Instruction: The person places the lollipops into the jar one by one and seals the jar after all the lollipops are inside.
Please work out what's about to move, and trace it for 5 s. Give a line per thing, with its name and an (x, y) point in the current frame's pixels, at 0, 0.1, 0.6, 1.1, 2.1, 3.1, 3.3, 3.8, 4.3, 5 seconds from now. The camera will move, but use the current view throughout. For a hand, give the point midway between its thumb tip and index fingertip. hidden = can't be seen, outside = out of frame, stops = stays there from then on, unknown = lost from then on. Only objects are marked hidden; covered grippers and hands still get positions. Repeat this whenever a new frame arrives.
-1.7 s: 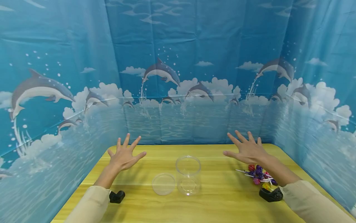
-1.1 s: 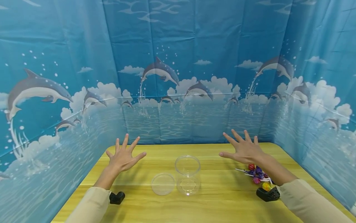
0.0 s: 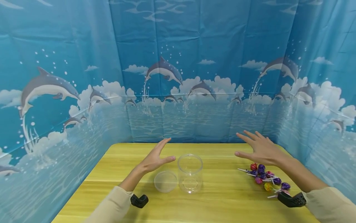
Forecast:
yellow lollipop: (268, 186) (268, 186) (268, 186) (268, 186) (269, 186) (264, 173) (259, 169) (239, 159) (223, 152) (194, 159)
left hand: (178, 146) (181, 149) (188, 158) (190, 161) (193, 163) stops
right hand: (242, 144) (244, 144) (256, 151) (271, 167) (287, 191) (281, 175) (275, 170) (256, 159) (239, 152) (208, 156)

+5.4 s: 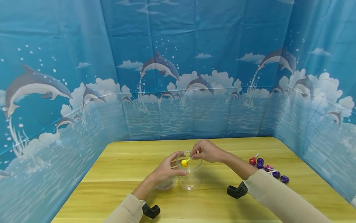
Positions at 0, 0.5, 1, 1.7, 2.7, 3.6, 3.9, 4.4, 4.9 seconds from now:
yellow lollipop: (184, 163) (182, 165) (182, 170) (182, 177) stops
right hand: (196, 158) (190, 161) (185, 165) (188, 161) (213, 155) (246, 170) (261, 177) (271, 188) (271, 182)

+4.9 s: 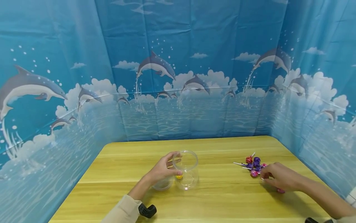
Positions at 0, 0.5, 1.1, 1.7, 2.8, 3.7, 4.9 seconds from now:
pink lollipop: (280, 190) (271, 185) (261, 176) (242, 165) (217, 151) (193, 154) (184, 173)
right hand: (267, 181) (268, 174) (267, 166) (254, 156) (234, 147) (210, 147) (193, 163)

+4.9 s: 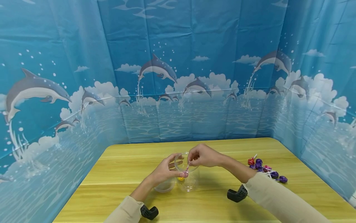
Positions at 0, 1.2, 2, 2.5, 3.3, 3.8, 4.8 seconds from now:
right hand: (194, 165) (197, 161) (215, 156) (226, 157) (251, 162) (266, 174) (271, 177)

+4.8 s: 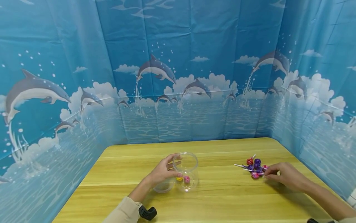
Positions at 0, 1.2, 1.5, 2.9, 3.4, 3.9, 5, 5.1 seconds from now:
pink lollipop: (255, 175) (252, 176) (251, 177) (242, 178) stops
purple lollipop: hidden (262, 179) (262, 179) (238, 164) (226, 160) (210, 156) (189, 157) (187, 158)
right hand: (270, 177) (268, 168) (268, 169) (248, 153) (236, 149) (221, 145) (198, 145) (196, 147)

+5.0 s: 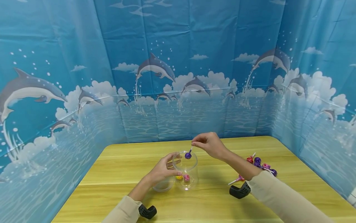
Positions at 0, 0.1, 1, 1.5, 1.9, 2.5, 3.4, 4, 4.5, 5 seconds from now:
purple lollipop: (188, 155) (186, 157) (180, 164) (183, 169) stops
right hand: (197, 144) (196, 145) (184, 154) (185, 154) (189, 152) (203, 149) (228, 151) (248, 154) (265, 158) (275, 169)

